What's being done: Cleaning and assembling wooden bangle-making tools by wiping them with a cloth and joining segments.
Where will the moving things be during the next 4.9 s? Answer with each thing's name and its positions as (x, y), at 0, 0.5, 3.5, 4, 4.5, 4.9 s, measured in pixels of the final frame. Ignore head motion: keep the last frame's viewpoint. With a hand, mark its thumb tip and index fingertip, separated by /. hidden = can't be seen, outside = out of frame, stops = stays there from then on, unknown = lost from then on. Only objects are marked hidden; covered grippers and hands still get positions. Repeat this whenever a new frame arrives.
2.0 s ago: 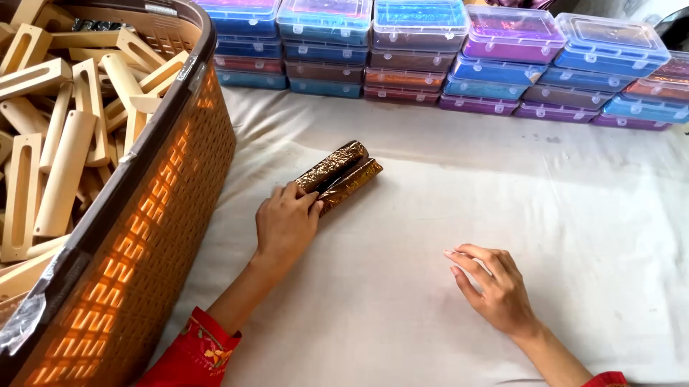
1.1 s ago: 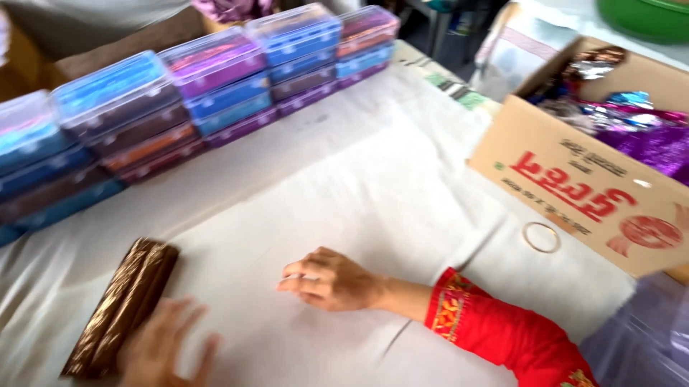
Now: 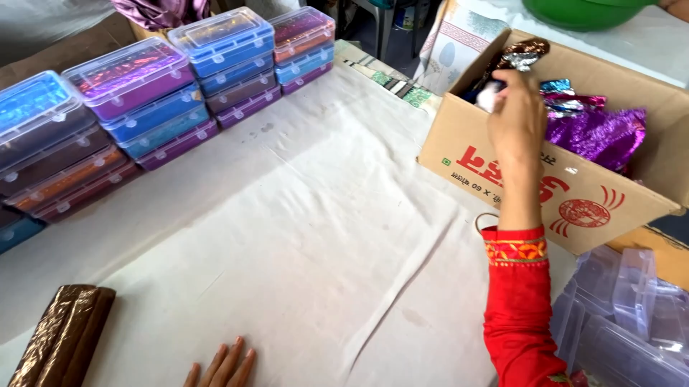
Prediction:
small white cloth: (489, 98) (226, 246) (146, 328) (146, 328) (259, 258) (281, 264)
slotted half-round wooden segment: hidden hidden hidden outside (262, 359) (279, 320)
slotted half-round wooden segment: hidden hidden hidden hidden (191, 374) (233, 325)
right hand: (497, 94)/(498, 75) (245, 298)/(218, 296) unknown

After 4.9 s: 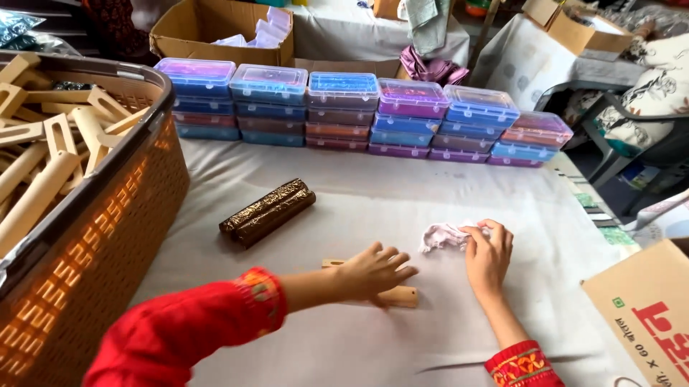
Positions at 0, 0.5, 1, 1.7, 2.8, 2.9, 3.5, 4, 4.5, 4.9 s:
small white cloth: (447, 236) (422, 233) (414, 234) (388, 234) (370, 244) (374, 241) (391, 234) (382, 235) (369, 239) (356, 251)
slotted half-round wooden segment: (379, 296) (381, 266) (383, 260) (383, 261) (388, 261) stops
slotted half-round wooden segment: (358, 269) (365, 246) (361, 242) (354, 241) stops
left hand: (382, 313)/(413, 266) (367, 280)/(369, 259) (366, 277)/(366, 251) (364, 288)/(367, 246) (359, 285)/(362, 257) (359, 284)/(362, 258) (362, 284)/(356, 263) stops
right hand: (470, 238)/(463, 228) (447, 249)/(441, 239) (431, 253)/(440, 249) (413, 267)/(403, 254) (399, 273)/(385, 258) (399, 275)/(386, 258) (421, 265)/(410, 250) (410, 267)/(399, 252) (400, 274)/(380, 258) (387, 283)/(366, 266)

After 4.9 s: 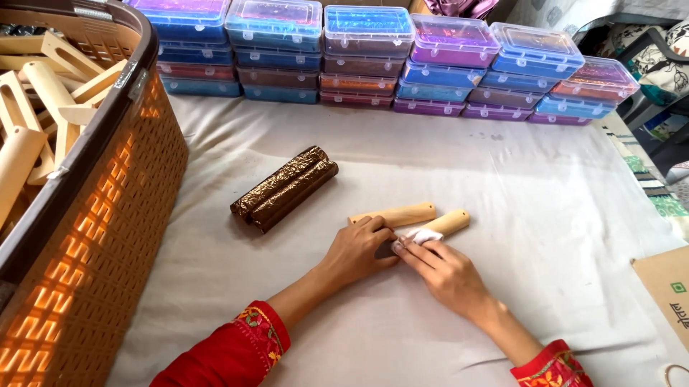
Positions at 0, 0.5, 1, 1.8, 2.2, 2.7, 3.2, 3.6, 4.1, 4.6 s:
small white cloth: (418, 238) (426, 234) (437, 226) (444, 220) (444, 225) (426, 235) (446, 224) (446, 220) (448, 222) (448, 226)
left hand: (398, 259)/(390, 240) (400, 261)/(390, 242) (400, 259)/(389, 241) (401, 258)/(389, 240) (392, 244)/(392, 239) (399, 257)/(394, 232) (402, 254)/(395, 229) (400, 251)/(396, 226) stops
right hand: (430, 261)/(406, 243) (435, 253)/(415, 236) (448, 248)/(426, 231) (438, 248)/(418, 230) (444, 240)/(431, 223) (426, 257)/(415, 243) (442, 241)/(434, 226) (443, 237)/(435, 224) (441, 241)/(433, 226) (448, 236)/(442, 220)

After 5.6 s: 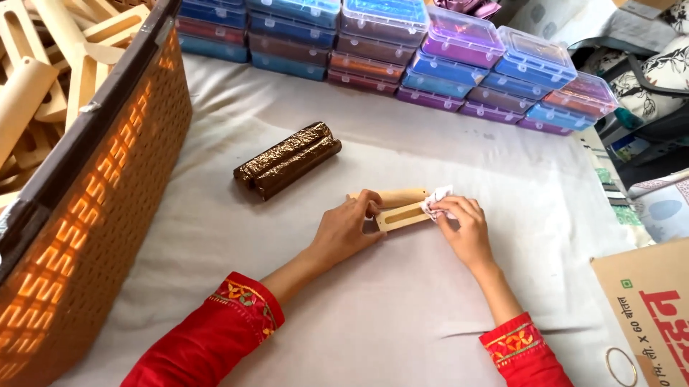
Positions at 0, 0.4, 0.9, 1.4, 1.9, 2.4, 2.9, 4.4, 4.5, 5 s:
small white cloth: (437, 202) (395, 216) (426, 210) (434, 204) (420, 221) (410, 222) (407, 221) (417, 218) (429, 211) (464, 213)
right hand: (434, 217)/(430, 209) (400, 239)/(392, 224) (425, 224)/(418, 215) (435, 225)/(426, 214) (403, 244)/(395, 223) (403, 242)/(394, 225) (411, 239)/(391, 221) (412, 237)/(398, 226) (424, 231)/(410, 222) (469, 219)/(466, 206)

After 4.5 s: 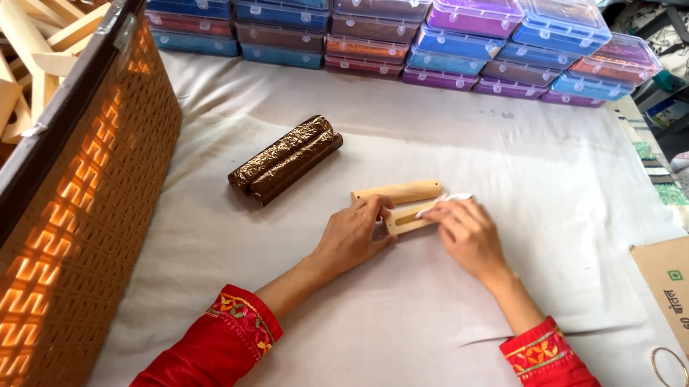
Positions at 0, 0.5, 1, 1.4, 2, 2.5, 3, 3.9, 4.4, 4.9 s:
small white cloth: (445, 203) (484, 202) (403, 214) (394, 225) (407, 212) (402, 220) (408, 214) (406, 216) (426, 207) (462, 197)
left hand: (393, 238)/(387, 206) (386, 222)/(383, 215) (387, 235)/(391, 196) (388, 236)/(389, 202) (389, 236)/(389, 204) (392, 236)/(384, 213) (390, 239)/(385, 215) (396, 237)/(382, 218) (394, 239)/(386, 215) (392, 237)/(395, 225)
right hand: (440, 225)/(424, 216) (489, 209)/(485, 194) (433, 231)/(404, 215) (419, 246)/(405, 234) (429, 236)/(414, 223) (422, 238)/(405, 220) (430, 236)/(415, 218) (425, 235)/(404, 215) (441, 223)/(423, 207) (465, 213)/(452, 197)

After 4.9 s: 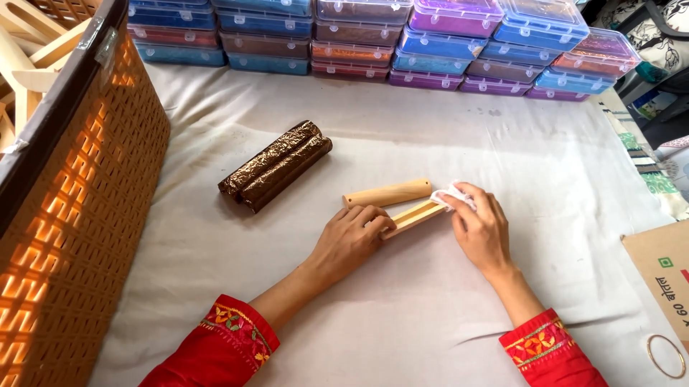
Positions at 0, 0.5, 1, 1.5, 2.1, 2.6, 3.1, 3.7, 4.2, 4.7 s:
small white cloth: (452, 197) (445, 203) (448, 208) (403, 219) (397, 225) (420, 221) (398, 225) (418, 204) (425, 211) (412, 219)
left hand: (383, 239)/(386, 228) (387, 242)/(382, 224) (387, 247)/(385, 220) (387, 248)/(387, 213) (388, 245)/(384, 215) (385, 247)/(382, 220) (385, 244)/(381, 215) stops
right hand: (456, 212)/(442, 198) (449, 217)/(436, 206) (450, 217)/(440, 208) (423, 235)/(408, 222) (416, 238)/(399, 226) (421, 234)/(409, 226) (415, 242)/(393, 231) (431, 225)/(411, 211) (429, 228)/(414, 220) (418, 236)/(403, 223)

